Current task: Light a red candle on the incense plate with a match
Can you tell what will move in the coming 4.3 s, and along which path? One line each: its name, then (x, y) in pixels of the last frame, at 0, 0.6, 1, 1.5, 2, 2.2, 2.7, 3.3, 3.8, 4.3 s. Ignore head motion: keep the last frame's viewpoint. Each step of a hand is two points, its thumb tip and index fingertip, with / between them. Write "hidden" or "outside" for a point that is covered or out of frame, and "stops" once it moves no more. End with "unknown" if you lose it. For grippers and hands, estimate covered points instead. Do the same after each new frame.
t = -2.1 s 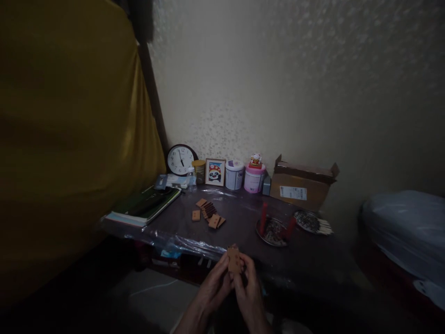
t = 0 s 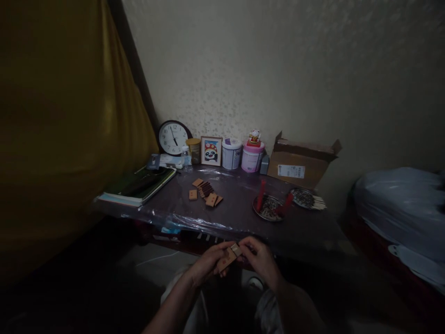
small brown matchbox: (227, 259) (227, 262) (226, 263) (227, 265) (227, 256) (225, 250) (224, 247) (221, 247) (222, 246) (228, 242)
wooden matchstick: hidden hidden hidden hidden (237, 247) (238, 237) (233, 236) (232, 235) (226, 235) (237, 229)
left hand: (228, 253)/(236, 243) (230, 254)/(235, 244) (231, 255)/(235, 245) (231, 255)/(236, 248) (230, 250)/(233, 241) (225, 244)/(231, 234) (223, 243)/(230, 231) (222, 239)/(225, 234) (223, 236)/(227, 237) (230, 241)/(232, 236)
right hand: (240, 245)/(239, 249) (239, 249)/(234, 255) (239, 251)/(234, 256) (239, 256)/(236, 261) (245, 249)/(242, 254) (246, 242)/(239, 246) (237, 244)/(230, 245) (235, 246)/(228, 245) (224, 253)/(220, 244) (236, 244)/(233, 238)

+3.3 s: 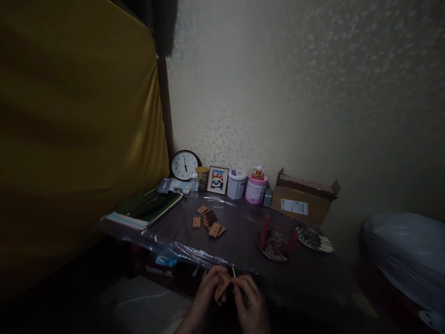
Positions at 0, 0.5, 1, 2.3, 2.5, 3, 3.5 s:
small brown matchbox: (222, 287) (223, 286) (229, 281) (233, 282) stops
wooden matchstick: (234, 273) (227, 273) (240, 267) (243, 276) stops
right hand: (236, 287)/(229, 285) (225, 295)/(221, 283) (237, 284)/(235, 277) (249, 276)/(245, 274) (249, 276)/(246, 273) (248, 277)/(244, 276) (248, 278)/(243, 277)

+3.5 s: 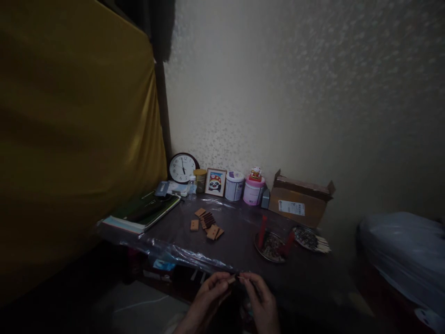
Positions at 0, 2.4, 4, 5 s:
small brown matchbox: (232, 282) (225, 294) (230, 295) (231, 280)
wooden matchstick: (241, 277) hidden (240, 289) hidden
left hand: (226, 284)/(229, 277) (220, 295)/(222, 289) (224, 297)/(226, 292) (225, 285)/(227, 277)

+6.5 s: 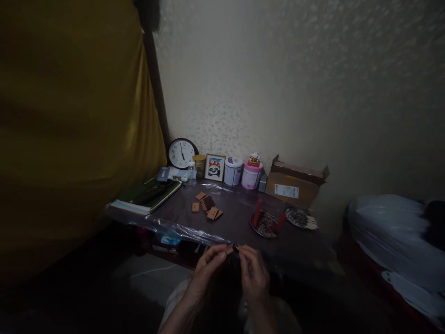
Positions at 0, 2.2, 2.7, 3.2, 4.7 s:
small brown matchbox: (229, 251) (214, 254) (213, 255) (211, 255) (208, 257)
wooden matchstick: (237, 248) hidden hidden hidden (258, 238)
left hand: (224, 254)/(225, 247) (208, 255)/(212, 252) (203, 258)/(207, 253) stops

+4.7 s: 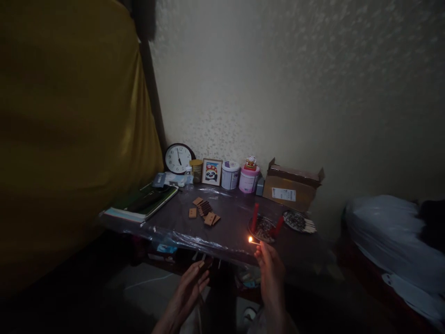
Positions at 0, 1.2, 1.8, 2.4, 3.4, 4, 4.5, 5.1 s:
wooden matchstick: (255, 243) (254, 243) (257, 236) (262, 220) (267, 204) (262, 203) stops
right hand: (262, 246)/(259, 246) (260, 248)/(261, 247) (262, 244)/(264, 242) (268, 224)/(269, 224) (273, 207)/(272, 209) (268, 206)/(266, 208) stops

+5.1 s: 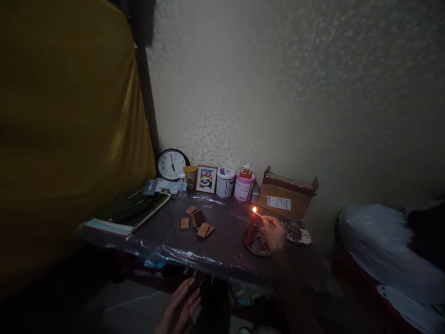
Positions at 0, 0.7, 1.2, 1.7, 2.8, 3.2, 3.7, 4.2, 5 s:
wooden matchstick: (259, 214) (258, 215) (258, 216) (258, 216) (258, 216) (258, 215) (269, 211) (293, 215) hidden
right hand: (264, 216)/(262, 219) (263, 217)/(261, 219) (263, 218)/(261, 219) (263, 218)/(260, 219) (263, 218)/(261, 219) (264, 217)/(262, 219) (275, 213)/(271, 219) (289, 216)/(284, 220) unknown

